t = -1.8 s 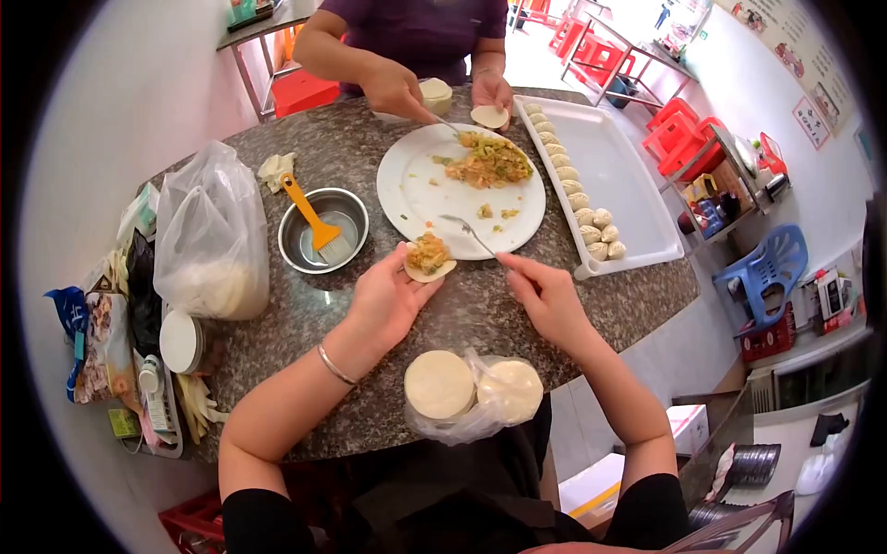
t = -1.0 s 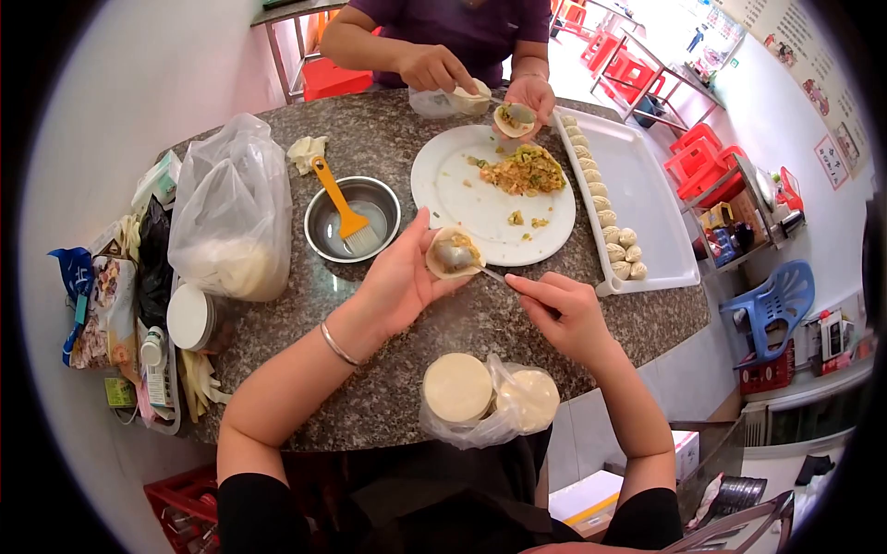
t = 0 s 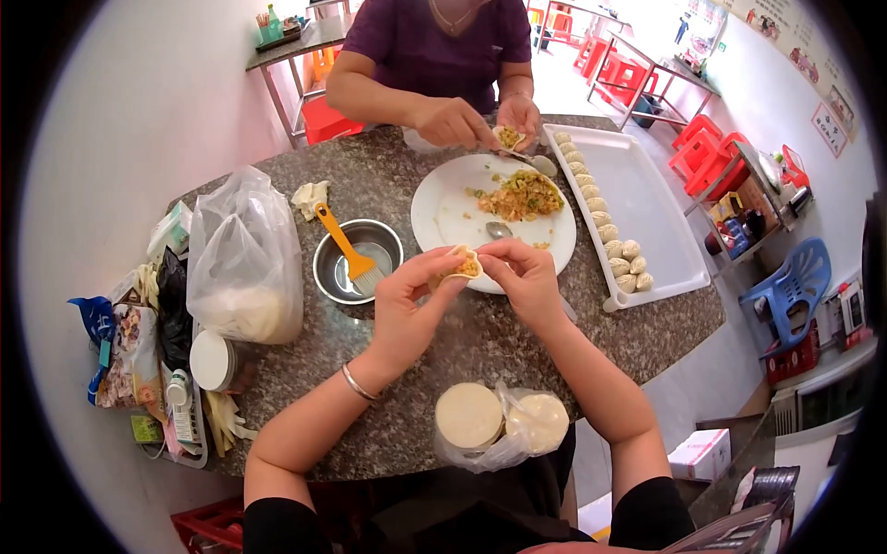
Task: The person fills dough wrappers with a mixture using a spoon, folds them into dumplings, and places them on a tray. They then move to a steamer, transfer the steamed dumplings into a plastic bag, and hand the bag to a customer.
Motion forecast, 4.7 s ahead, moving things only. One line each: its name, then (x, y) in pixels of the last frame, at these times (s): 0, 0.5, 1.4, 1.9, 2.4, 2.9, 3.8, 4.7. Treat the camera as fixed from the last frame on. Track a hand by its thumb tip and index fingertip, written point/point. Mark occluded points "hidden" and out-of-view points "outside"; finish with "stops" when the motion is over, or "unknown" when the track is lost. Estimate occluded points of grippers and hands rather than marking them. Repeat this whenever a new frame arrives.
dough wrapper with filling (dumpling): (462, 263) (465, 264) (476, 275) (478, 277) (472, 278) (465, 280) (482, 285) (480, 289)
left hand: (459, 281)/(462, 259) (454, 280)/(457, 262) (466, 291)/(464, 276) (466, 288)/(461, 274) (466, 287)/(461, 267) (462, 291)/(455, 278) (467, 291)/(468, 274) (462, 286)/(464, 273)
right hand: (480, 263)/(475, 255) (483, 270)/(478, 259) (490, 272)/(491, 267) (493, 274)/(493, 269) (488, 278)/(490, 274) (482, 279)/(484, 275) (487, 275)/(489, 271) (487, 273)/(490, 268)

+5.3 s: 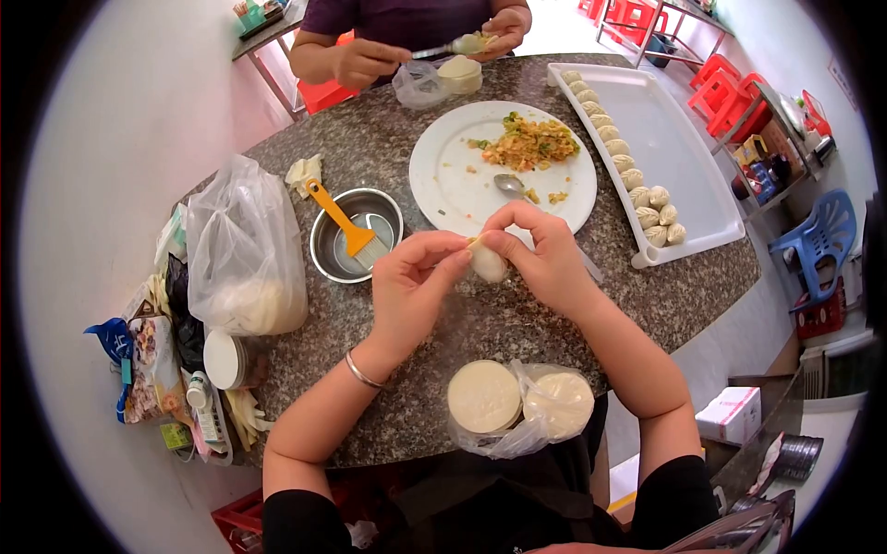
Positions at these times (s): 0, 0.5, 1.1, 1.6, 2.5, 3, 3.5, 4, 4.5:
metal spoon: (525, 198) (525, 198) (525, 198) (525, 198) (525, 198) (525, 198) (554, 221) (588, 190) (578, 215)
dough wrapper with filling (dumpling): (486, 260) (481, 266) (475, 262) (478, 254) (562, 198) (652, 178) stops
dough wrapper with filling (dumpling): hidden hidden hidden hidden hidden (492, 408) (492, 408) (483, 402) (472, 380)
left hand: (463, 258)/(464, 243) (465, 258)/(461, 246) (465, 253)/(465, 245) (464, 252)/(474, 234) (479, 265)/(497, 250) (478, 384)/(480, 373) (472, 396)/(479, 389) (462, 373)/(474, 373) (441, 359)/(444, 347)
right hand: (488, 243)/(493, 237) (481, 250)/(486, 243) (478, 247)/(482, 241) (488, 238)/(492, 231) (561, 215)/(563, 181) (659, 169)/(657, 174) (566, 241)/(569, 210) (594, 214)/(588, 191) (592, 230)/(584, 209)

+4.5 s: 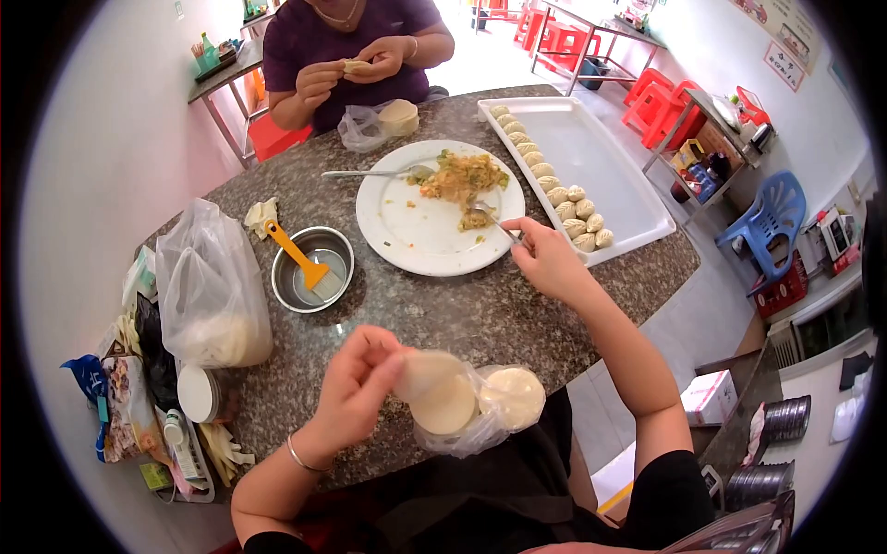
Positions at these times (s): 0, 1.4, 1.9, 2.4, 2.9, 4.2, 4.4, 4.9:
metal spoon: (504, 230) (455, 271) (449, 280) (468, 236) (451, 203) stops
dough wrapper with filling (dumpling): (427, 375) (412, 280) (405, 285) (397, 263) (389, 242) (439, 221) (445, 227) (447, 229)
left hand: (398, 360)/(399, 350) (375, 261)/(413, 261) (371, 263)/(403, 263) (400, 270)/(400, 245) (387, 261)/(377, 231) (433, 230)/(431, 222) stops
right hand: (521, 243)/(512, 226) (496, 302)/(477, 280) (490, 311)/(467, 291) (498, 262)/(482, 247) (414, 247)/(412, 237) (452, 218)/(453, 215) stops

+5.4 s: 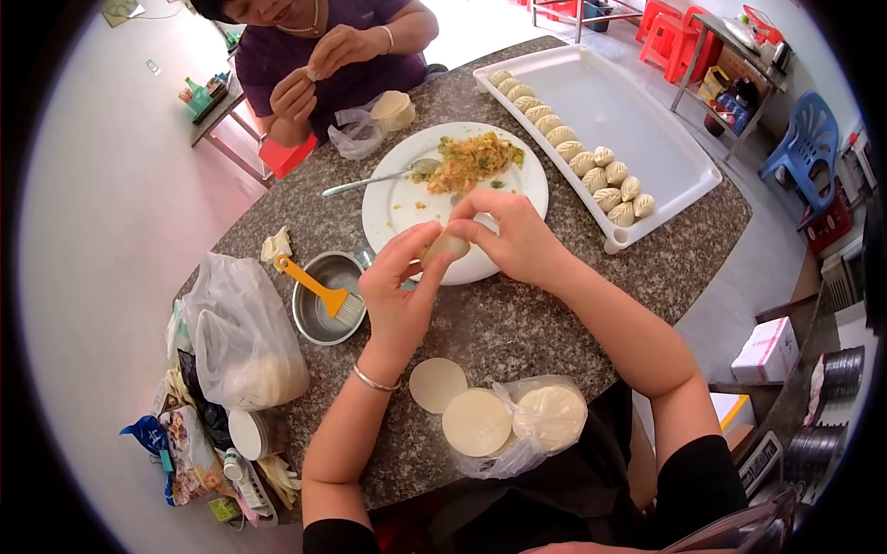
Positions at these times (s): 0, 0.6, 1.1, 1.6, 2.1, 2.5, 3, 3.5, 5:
left hand: (442, 253)/(431, 224) (435, 249)/(431, 240) stops

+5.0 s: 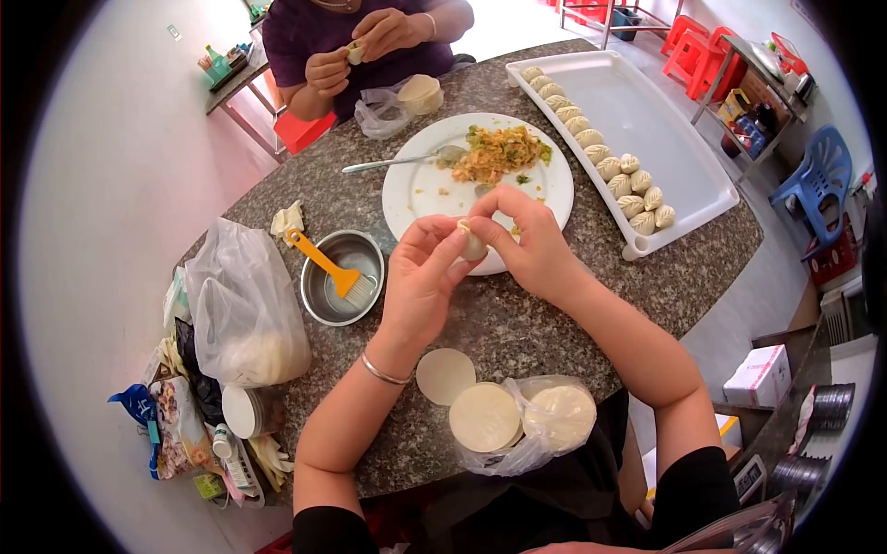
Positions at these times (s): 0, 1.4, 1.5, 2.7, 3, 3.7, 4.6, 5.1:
metal spoon: (484, 190) (484, 190) (484, 190) (484, 190) (484, 190) (512, 226) (516, 179) (536, 179)
dough wrapper with filling (dumpling): (471, 242) (476, 250) (500, 223) (619, 145) stops
round dough wrapper: (446, 375) (446, 375) (446, 375) hidden hidden (439, 316) (405, 497) (430, 323)
left hand: (456, 234)/(458, 225) (448, 228)/(450, 210) (465, 254)/(470, 234) unknown
right hand: (475, 225)/(478, 221) (475, 273)/(460, 227) (505, 247)/(492, 208) unknown

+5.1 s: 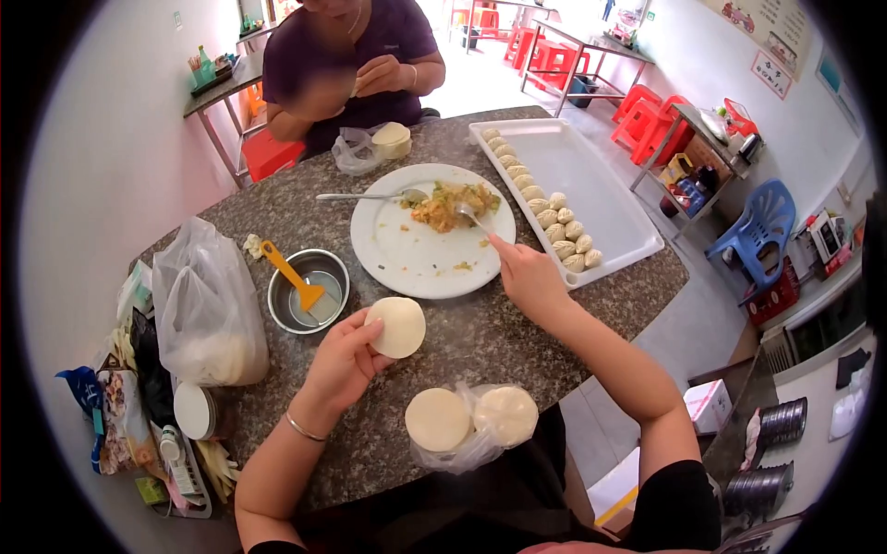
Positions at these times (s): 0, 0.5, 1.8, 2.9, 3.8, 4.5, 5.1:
metal spoon: (482, 227) (481, 227) (476, 270) (446, 303) (469, 311) (437, 251) hidden
round dough wrapper: (395, 327) (420, 328) (417, 317) (401, 306) (412, 308) (403, 273) (430, 243)
left hand: (380, 318)/(397, 309) (407, 321)/(421, 309) (395, 306)/(419, 299) (374, 293)/(405, 287) (382, 296)/(420, 291) (391, 284)/(388, 259) (413, 252)/(409, 235)
right hand: (508, 264)/(493, 236) (503, 256)/(492, 236) (502, 292)/(491, 278) (480, 336)/(461, 314) (496, 341)/(481, 322) (465, 262)/(462, 241) (442, 246)/(437, 241)

